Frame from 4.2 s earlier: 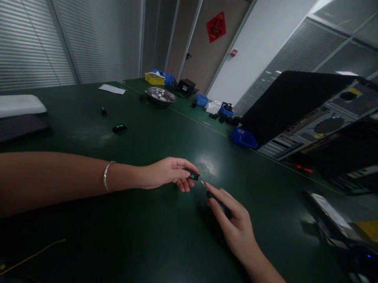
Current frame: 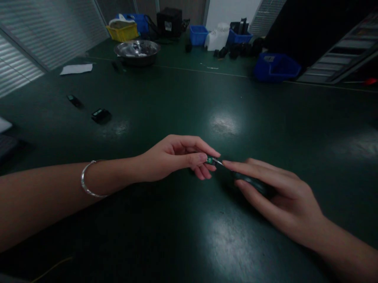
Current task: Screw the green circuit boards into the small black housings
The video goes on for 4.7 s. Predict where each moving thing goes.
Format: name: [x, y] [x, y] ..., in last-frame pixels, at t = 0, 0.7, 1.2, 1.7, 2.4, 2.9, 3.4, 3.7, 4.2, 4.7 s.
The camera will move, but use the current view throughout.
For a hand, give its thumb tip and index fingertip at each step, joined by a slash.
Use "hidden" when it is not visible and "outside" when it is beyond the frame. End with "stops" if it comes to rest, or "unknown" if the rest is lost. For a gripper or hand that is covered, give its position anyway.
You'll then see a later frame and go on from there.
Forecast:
small black housing with green circuit board: [209, 160] [209, 155] [203, 145] [210, 150] [202, 146] [208, 149] [205, 138] [211, 149] stops
dark green-handled screwdriver: [242, 178] [242, 175] [243, 176] [247, 178] stops
left hand: [209, 159]/[222, 157] [207, 158]/[221, 149] [205, 148]/[213, 142] [209, 153]/[223, 146] [205, 146]/[213, 144] [207, 150]/[225, 145] [206, 142]/[203, 134] [212, 155]/[218, 142] [214, 163]/[215, 150] [215, 156]/[215, 147]
right hand: [239, 182]/[223, 164] [241, 181]/[226, 160] [242, 181]/[226, 163] [243, 183]/[226, 164] [246, 183]/[225, 166] [244, 183]/[228, 165] [247, 183]/[228, 165] [247, 182]/[229, 163] [246, 181]/[228, 162] [247, 183]/[234, 162]

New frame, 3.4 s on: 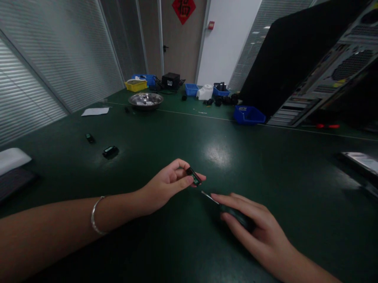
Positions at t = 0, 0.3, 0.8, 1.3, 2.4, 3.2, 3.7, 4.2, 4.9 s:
small black housing with green circuit board: [194, 176] [198, 185] [197, 189] [197, 188] [197, 182] [198, 187] stops
left hand: [194, 179]/[192, 173] [199, 190]/[203, 180] [200, 197]/[201, 186] [200, 192]/[201, 184] [197, 188]/[206, 187] [197, 188]/[207, 184] [199, 194]/[208, 189] [198, 190]/[208, 191] [201, 191]/[205, 188]

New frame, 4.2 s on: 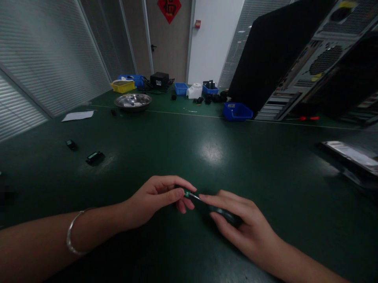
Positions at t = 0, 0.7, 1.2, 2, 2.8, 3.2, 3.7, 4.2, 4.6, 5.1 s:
small black housing with green circuit board: [185, 193] [186, 191] [189, 193] [186, 189] [188, 194] [188, 188] [180, 179] [178, 179] [184, 183] [187, 187]
left hand: [186, 191]/[196, 191] [188, 192]/[192, 188] [188, 194]/[194, 192] [185, 189]/[191, 186] [189, 196]/[195, 192] [190, 194]/[194, 185] [183, 185]/[187, 177] [181, 179]/[184, 174] [186, 190]/[188, 177] [186, 189]/[194, 183]

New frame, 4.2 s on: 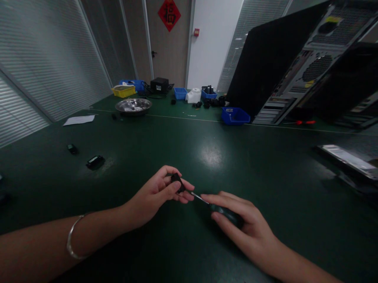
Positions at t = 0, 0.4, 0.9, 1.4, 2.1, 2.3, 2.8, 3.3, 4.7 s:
small black housing with green circuit board: [178, 182] [183, 186] [186, 190] [187, 191] [187, 194] [188, 194] [190, 200] [188, 189] [162, 176]
dark green-handled screwdriver: [215, 208] [215, 209] [213, 207] [213, 210] [214, 211] [214, 210] [214, 212] [222, 200] [196, 195]
left hand: [181, 182]/[183, 177] [185, 194]/[187, 180] [185, 193]/[193, 187] [186, 196]/[195, 186] [187, 197]/[193, 189] [188, 198]/[194, 190] [189, 203]/[197, 196] [188, 199]/[195, 183] [159, 180]/[164, 172]
right hand: [214, 214]/[199, 198] [215, 215]/[200, 199] [213, 213]/[198, 198] [212, 217]/[196, 200] [212, 215]/[197, 202] [212, 215]/[197, 202] [211, 216]/[198, 206] [222, 206]/[213, 195] [187, 199]/[184, 188]

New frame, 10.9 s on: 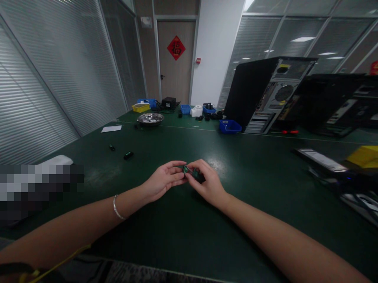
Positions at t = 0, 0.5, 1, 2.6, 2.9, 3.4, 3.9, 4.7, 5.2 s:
small black housing with green circuit board: [185, 169] [184, 170] [183, 171] [113, 132] [116, 130] [188, 156] [192, 169] [192, 172] [193, 174]
dark green-handled screwdriver: hidden [195, 174] [194, 175] [223, 169] [223, 168] [221, 165] [211, 169] stops
left hand: [184, 175]/[185, 164] [185, 178]/[183, 166] [184, 176]/[183, 166] [113, 134]/[115, 130] [115, 131]/[120, 128] [188, 155]/[191, 154] [195, 173]/[196, 168] [195, 176]/[197, 172] [195, 177]/[197, 174]

